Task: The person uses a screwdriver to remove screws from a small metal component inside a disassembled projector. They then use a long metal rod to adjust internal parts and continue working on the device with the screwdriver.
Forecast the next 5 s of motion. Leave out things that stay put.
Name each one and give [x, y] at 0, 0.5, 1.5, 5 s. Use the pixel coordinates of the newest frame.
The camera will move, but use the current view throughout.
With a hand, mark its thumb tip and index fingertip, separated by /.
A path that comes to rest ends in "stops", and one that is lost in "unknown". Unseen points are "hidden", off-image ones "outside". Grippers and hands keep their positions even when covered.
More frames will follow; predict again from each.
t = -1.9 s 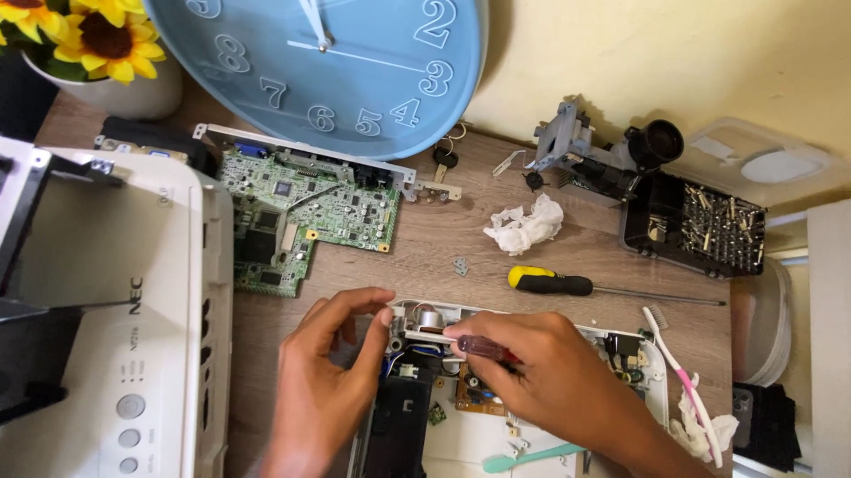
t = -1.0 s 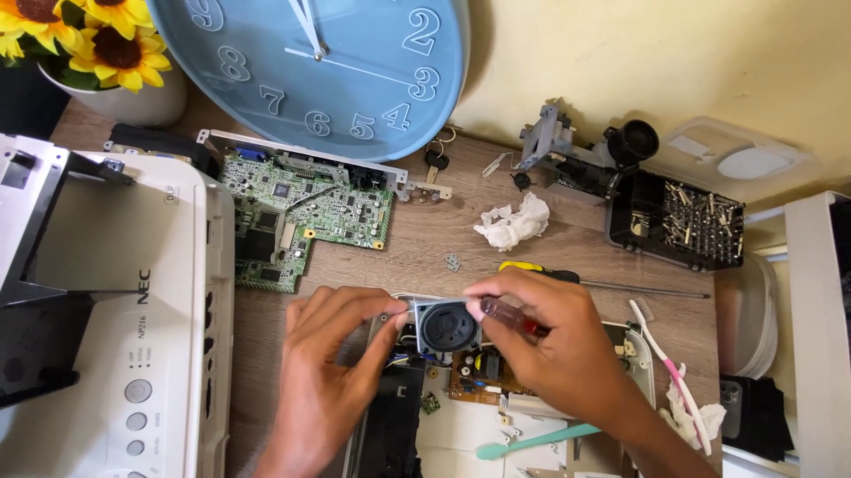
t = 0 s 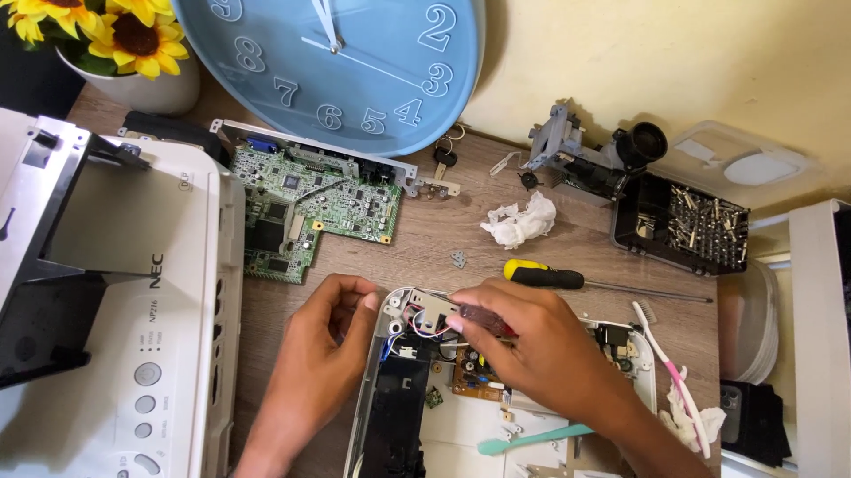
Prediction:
left hand: [372, 299]/[380, 301] [388, 312]/[392, 307] [385, 312]/[393, 305] [315, 322]/[306, 305]

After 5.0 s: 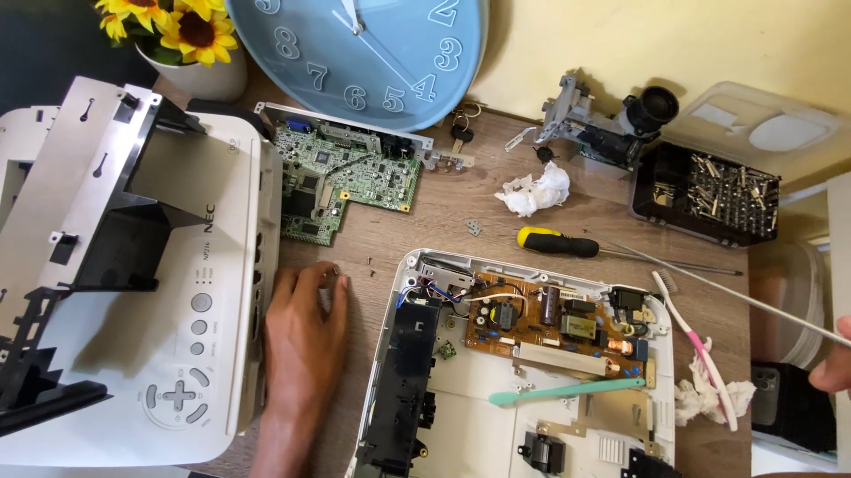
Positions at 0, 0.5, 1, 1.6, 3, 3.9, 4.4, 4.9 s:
long screwdriver with clear red handle: hidden hidden [765, 335] [612, 278] [592, 298] [603, 309] [638, 280] [714, 280]
small screw: hidden hidden hidden [365, 304] [392, 286] [403, 277] [460, 242] [488, 224]
left hand: [340, 282]/[333, 268] [354, 281]/[348, 265] [379, 276]/[371, 280] [372, 321]/[363, 288] [383, 309]/[373, 282] [392, 296]/[381, 253] [423, 284]/[414, 244] [440, 254]/[437, 262]

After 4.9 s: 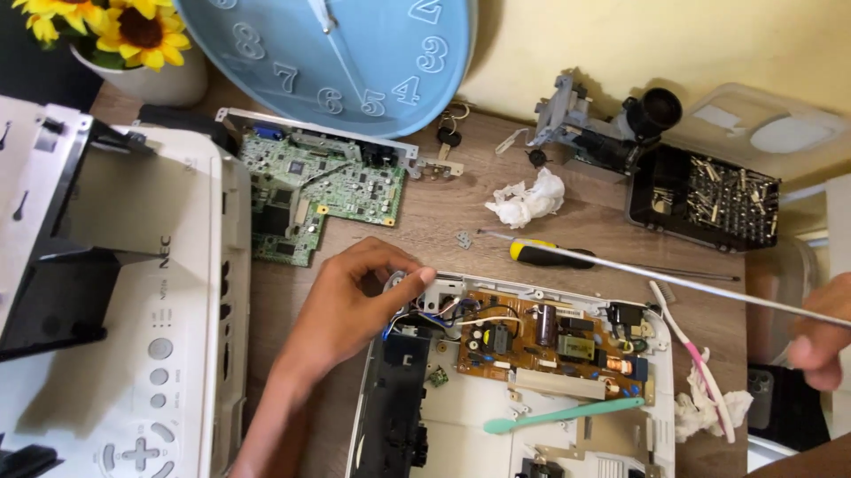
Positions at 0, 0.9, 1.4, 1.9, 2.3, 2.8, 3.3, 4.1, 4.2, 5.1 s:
long screwdriver with clear red handle: [718, 291] [570, 342] [555, 342] [561, 337] [536, 335] [527, 320] [560, 321] [364, 239] [361, 233] [397, 224]
left hand: [430, 274]/[428, 282] [428, 271]/[421, 279] [431, 274]/[418, 280] [431, 272]/[417, 278] [433, 271]/[415, 279] [432, 269]/[412, 279] [430, 265]/[412, 281] [384, 295]/[384, 292] stops
right hand: [846, 370]/[791, 360] [660, 364]/[612, 355] [614, 348]/[592, 372] [630, 345]/[587, 340] [585, 321]/[561, 342] [540, 299]/[543, 363] [503, 289]/[512, 326] [281, 248]/[421, 279] [275, 240]/[415, 283] [374, 281]/[360, 249]

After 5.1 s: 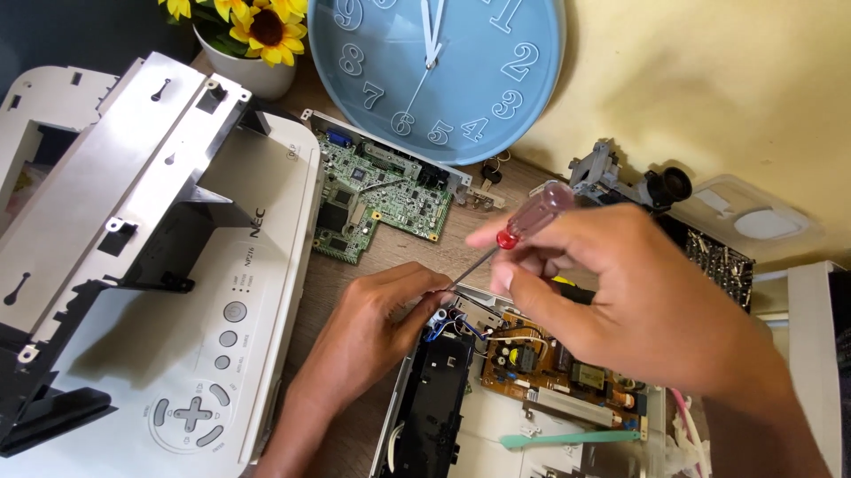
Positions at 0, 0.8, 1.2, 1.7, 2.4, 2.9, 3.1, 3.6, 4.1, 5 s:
long screwdriver with clear red handle: [516, 232] [545, 246] [525, 263] [547, 248] [610, 273] [556, 210] [555, 219] hidden hidden hidden
left hand: [450, 301]/[452, 294] [443, 308]/[468, 283] [438, 312]/[468, 289] [453, 299]/[473, 247] [597, 271]/[602, 251] [567, 225]/[582, 171] [556, 245]/[584, 179] [579, 235]/[608, 215] [568, 266]/[616, 211] [600, 214]/[562, 237]
right hand: [493, 275]/[469, 250] [494, 276]/[484, 244] [559, 277]/[517, 206] [508, 266]/[543, 263] [531, 286]/[524, 246] [525, 257]/[523, 267] [526, 258]/[539, 278] [536, 245]/[573, 281] [544, 262]/[579, 294] [530, 274]/[581, 302]

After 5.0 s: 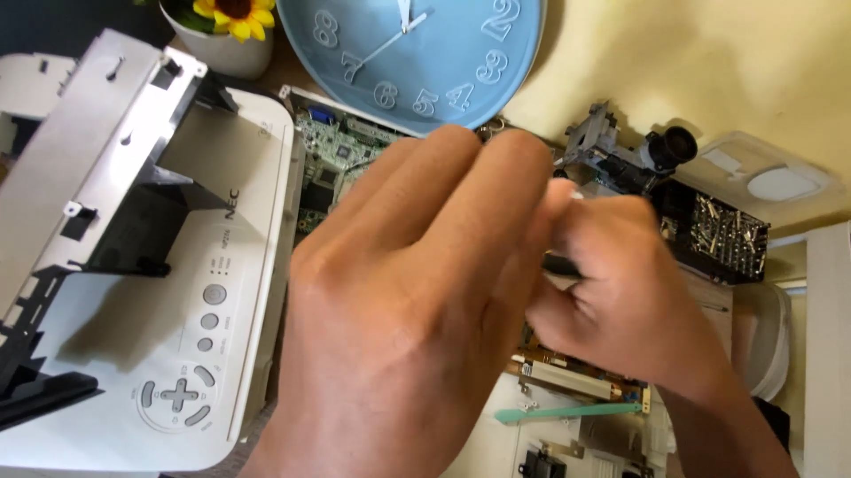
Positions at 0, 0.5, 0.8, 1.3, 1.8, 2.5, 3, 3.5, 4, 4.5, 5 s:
long screwdriver with clear red handle: hidden [539, 198] [530, 193] [507, 199] [532, 216] [666, 204] [695, 271] [680, 314] [660, 314] [665, 309] [667, 310]
left hand: [547, 168]/[513, 198] [546, 208]/[537, 133] [583, 165]/[496, 222] [415, 288]/[420, 272] [426, 281]/[422, 287] [403, 283]/[407, 292] [409, 283]/[412, 295] [378, 284]/[410, 282] [344, 289]/[378, 276] [352, 285]/[371, 286] [373, 294]/[385, 293]
right hand: [502, 244]/[557, 271] [499, 246]/[509, 265] [488, 226]/[553, 274] [473, 232]/[470, 193] [464, 242]/[473, 224] [585, 221]/[595, 145] [612, 263]/[611, 210] [583, 302]/[596, 243] [569, 299]/[576, 242] [573, 295]/[583, 236] [573, 299]/[583, 243]

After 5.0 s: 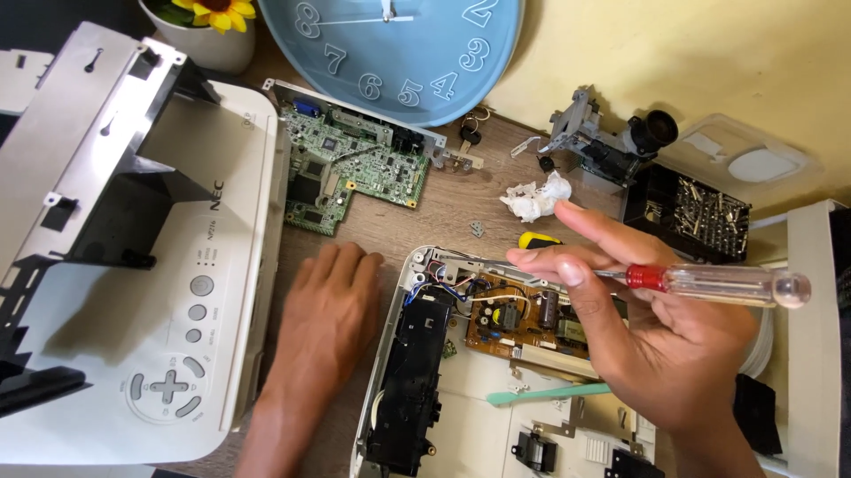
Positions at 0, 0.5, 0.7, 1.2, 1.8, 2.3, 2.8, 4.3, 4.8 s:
long screwdriver with clear red handle: [648, 278] [654, 274] [658, 264] [662, 245] [667, 263] [652, 255] stops
left hand: [365, 282]/[376, 282] [341, 292]/[374, 269] [382, 274]/[379, 282] [405, 268]/[405, 266] [408, 275]/[412, 267] [409, 272]/[411, 269] [416, 278]/[419, 267] [307, 293]/[330, 254] [310, 296]/[342, 269]
right hand: [558, 272]/[566, 217] [563, 264]/[568, 217] [571, 256]/[571, 207] [581, 233]/[578, 176] [577, 258]/[579, 185] [561, 235]/[558, 185] [561, 241]/[559, 182] [563, 233]/[567, 186] [564, 241]/[564, 186]

